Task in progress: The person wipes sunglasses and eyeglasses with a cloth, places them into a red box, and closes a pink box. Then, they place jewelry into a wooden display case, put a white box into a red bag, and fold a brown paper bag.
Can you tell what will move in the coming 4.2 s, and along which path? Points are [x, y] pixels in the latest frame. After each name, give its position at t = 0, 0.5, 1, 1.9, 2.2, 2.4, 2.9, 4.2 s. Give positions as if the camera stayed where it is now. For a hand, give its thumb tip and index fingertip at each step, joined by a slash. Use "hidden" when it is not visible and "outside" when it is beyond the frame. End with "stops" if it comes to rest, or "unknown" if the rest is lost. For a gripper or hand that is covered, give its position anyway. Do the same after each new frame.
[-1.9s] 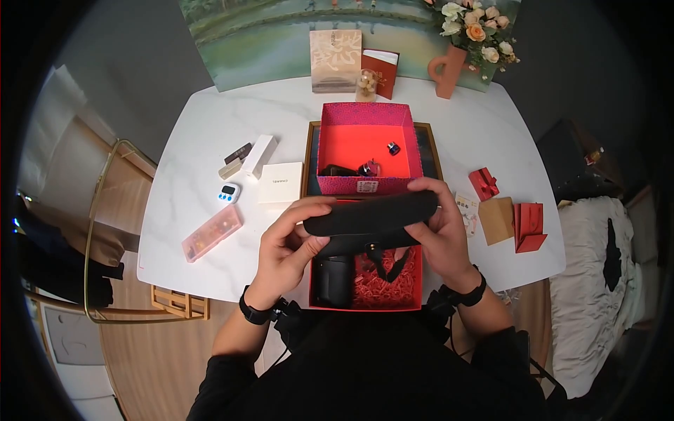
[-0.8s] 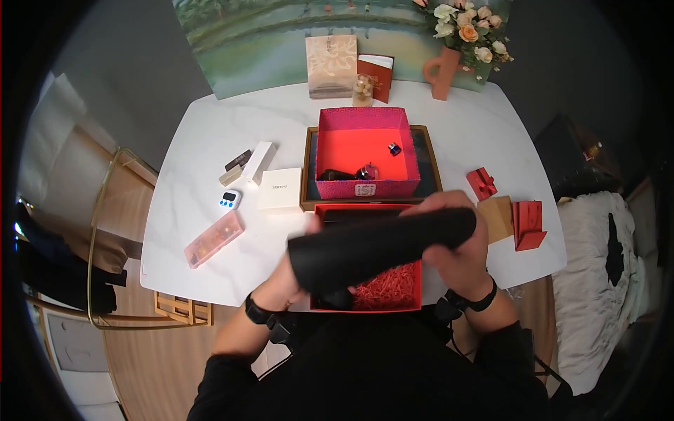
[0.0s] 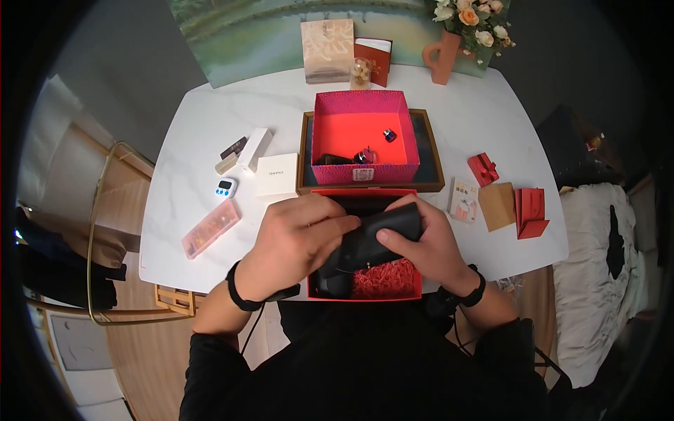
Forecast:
black leather glasses case: [360, 240] [362, 218] [362, 217] [391, 191] [409, 204] [414, 211] [408, 226] [396, 250]
left hand: [335, 240]/[352, 222] [342, 257]/[357, 235] [346, 257]/[355, 244] [344, 199]/[348, 147] [357, 222]/[378, 171] [374, 211]/[384, 187] [372, 240]/[377, 227] [361, 264]/[361, 239]
right hand: [379, 234]/[388, 218] [384, 210]/[391, 205] [388, 205]/[390, 199] [416, 194]/[428, 179] [429, 218]/[442, 200] [433, 224]/[445, 208] [437, 229]/[438, 199] [385, 228]/[384, 210]

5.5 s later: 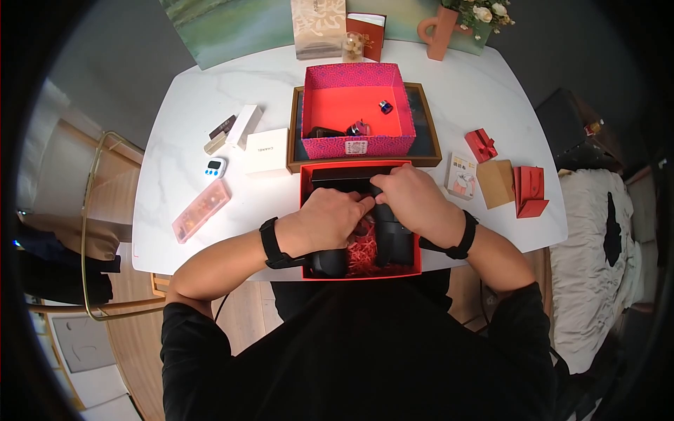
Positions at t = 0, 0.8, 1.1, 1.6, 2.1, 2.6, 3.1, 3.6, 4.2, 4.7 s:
black leather glasses case: [394, 227] [395, 231] [393, 235] [392, 236] [392, 233] [396, 233] [421, 204] [401, 241] [402, 241] [398, 237]
left hand: [347, 240]/[365, 206] [355, 238]/[363, 208] [355, 239]/[363, 211] [356, 237]/[361, 210] [357, 239]/[357, 212] [356, 238]/[366, 208] [371, 231]/[391, 183] [394, 215]/[398, 214] [394, 211]/[402, 209] [391, 213]/[404, 211]
right hand: [381, 203]/[380, 187] [388, 205]/[383, 183] [388, 210]/[379, 188] [383, 213]/[379, 193] [387, 217]/[379, 186] [390, 218]/[385, 193] [433, 200]/[428, 180] [408, 272]/[408, 244] [406, 259]/[410, 238] [400, 264]/[400, 244]

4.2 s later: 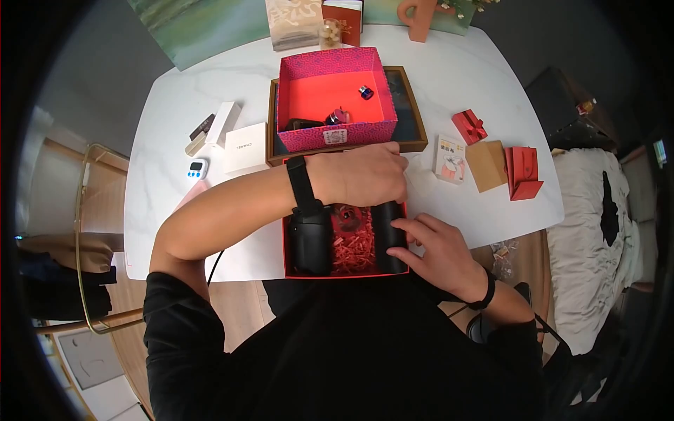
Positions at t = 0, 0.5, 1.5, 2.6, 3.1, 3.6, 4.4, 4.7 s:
black leather glasses case: [312, 238] [312, 238] [310, 238] [317, 222] [306, 207] [303, 225] stops
left hand: [378, 201]/[387, 198] [376, 202]/[390, 200] [309, 217]/[319, 210] [300, 207]/[320, 202] [300, 238]/[312, 190] [305, 243]/[303, 203] [297, 265]/[310, 225] [299, 259]/[312, 218]
right hand: [393, 251]/[396, 228] [387, 256]/[387, 235] [390, 234]/[375, 229] [383, 230]/[378, 228] [382, 225]/[376, 225] [354, 228]/[344, 202] [359, 238]/[340, 203] [358, 235]/[338, 198]

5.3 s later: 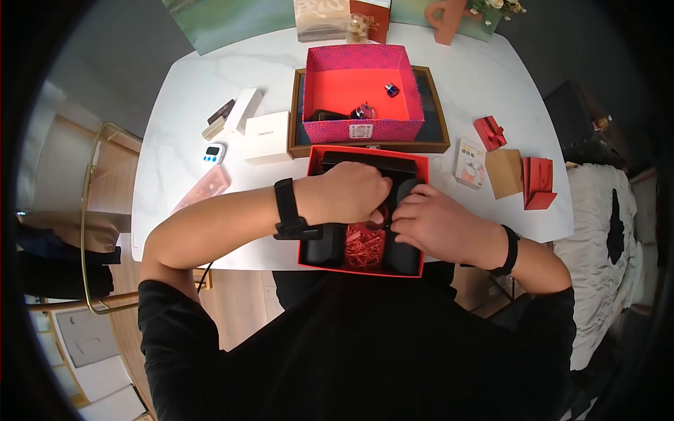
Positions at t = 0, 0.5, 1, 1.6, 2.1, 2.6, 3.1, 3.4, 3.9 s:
black leather glasses case: [403, 228] [404, 227] [404, 228] [403, 228] [403, 228] [402, 233] [401, 252] stops
black leather glasses case: [324, 239] [324, 239] [324, 239] [324, 239] [324, 239] [324, 239] [324, 239] [325, 218] [326, 219]
round clear glass bottle: [374, 219] [373, 214] [373, 216] [371, 213] [372, 214] [369, 211] [369, 211] [360, 216] [360, 216]
left hand: [372, 224]/[372, 196] [362, 220]/[378, 201] [361, 224]/[380, 200] [357, 217]/[376, 197] [357, 222]/[381, 195] [341, 221]/[354, 183] [315, 218]/[295, 181] [329, 245]/[336, 222] [326, 245]/[335, 224]
right hand: [405, 244]/[400, 231] [404, 244]/[405, 236] [399, 241]/[398, 230] [402, 234]/[382, 220] [402, 236]/[380, 223] [400, 234]/[390, 216] [410, 232]/[413, 208] [368, 232]/[359, 194] [371, 225]/[361, 199]

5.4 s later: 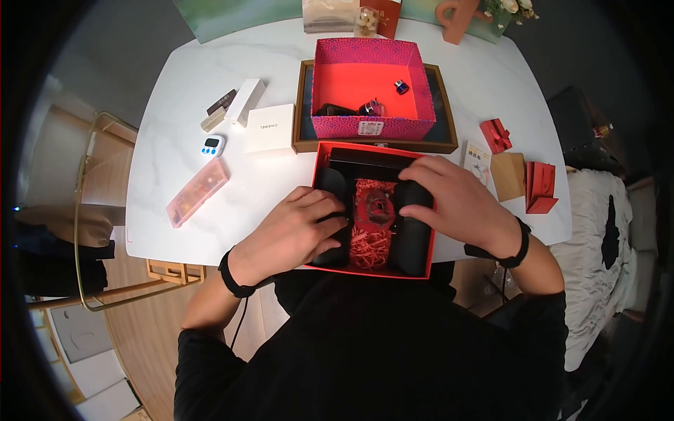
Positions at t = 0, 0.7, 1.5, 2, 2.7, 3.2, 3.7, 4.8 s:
black leather glasses case: [332, 216] [333, 242] [338, 208] stops
small dark brown leather case: [337, 111] [337, 111] [348, 114] [341, 108] [382, 181] [375, 226] [276, 193] [274, 179]
thin metal-framed eyeglasses: hidden hidden hidden [383, 106] [383, 106] [383, 106] [384, 103] [400, 67]
left hand: [333, 248]/[345, 223] [350, 239]/[383, 212] [338, 115]/[342, 96] [333, 121]/[334, 100] [362, 205]/[398, 155] [354, 244]/[375, 203] [266, 211]/[260, 185] [271, 197]/[265, 169]
right hand: [407, 213]/[406, 178] [408, 248]/[405, 233] [417, 184]/[418, 167] [408, 218]/[408, 201] [408, 205]/[407, 159] [379, 257]/[381, 199] [394, 101]/[395, 90] [427, 69]/[433, 69]

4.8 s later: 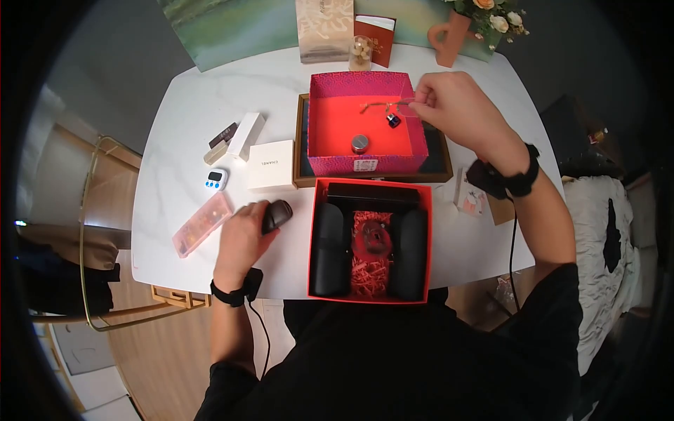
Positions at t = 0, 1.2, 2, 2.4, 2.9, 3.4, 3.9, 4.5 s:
thin metal-framed eyeglasses: [392, 106] [382, 260] [369, 267] [360, 269] [364, 253] [326, 214] [321, 207] [344, 222]
white cleaning cloth: hidden [446, 204] [446, 204] [446, 204] [446, 204] [439, 201] [442, 217] [361, 229]
left hand: [274, 232]/[267, 206] [344, 260]/[345, 253] [330, 270]/[331, 266] [315, 249]/[315, 241] [298, 240]/[293, 243] [294, 255]/[280, 254] [300, 254]/[292, 252] [358, 282]/[348, 270]
right hand: [418, 106]/[425, 105] [409, 255]/[418, 252] [409, 248]/[410, 240] [410, 249]/[418, 243] [421, 253]/[418, 245] [440, 221]/[440, 213] [455, 216]/[454, 217] [375, 236]/[362, 236]

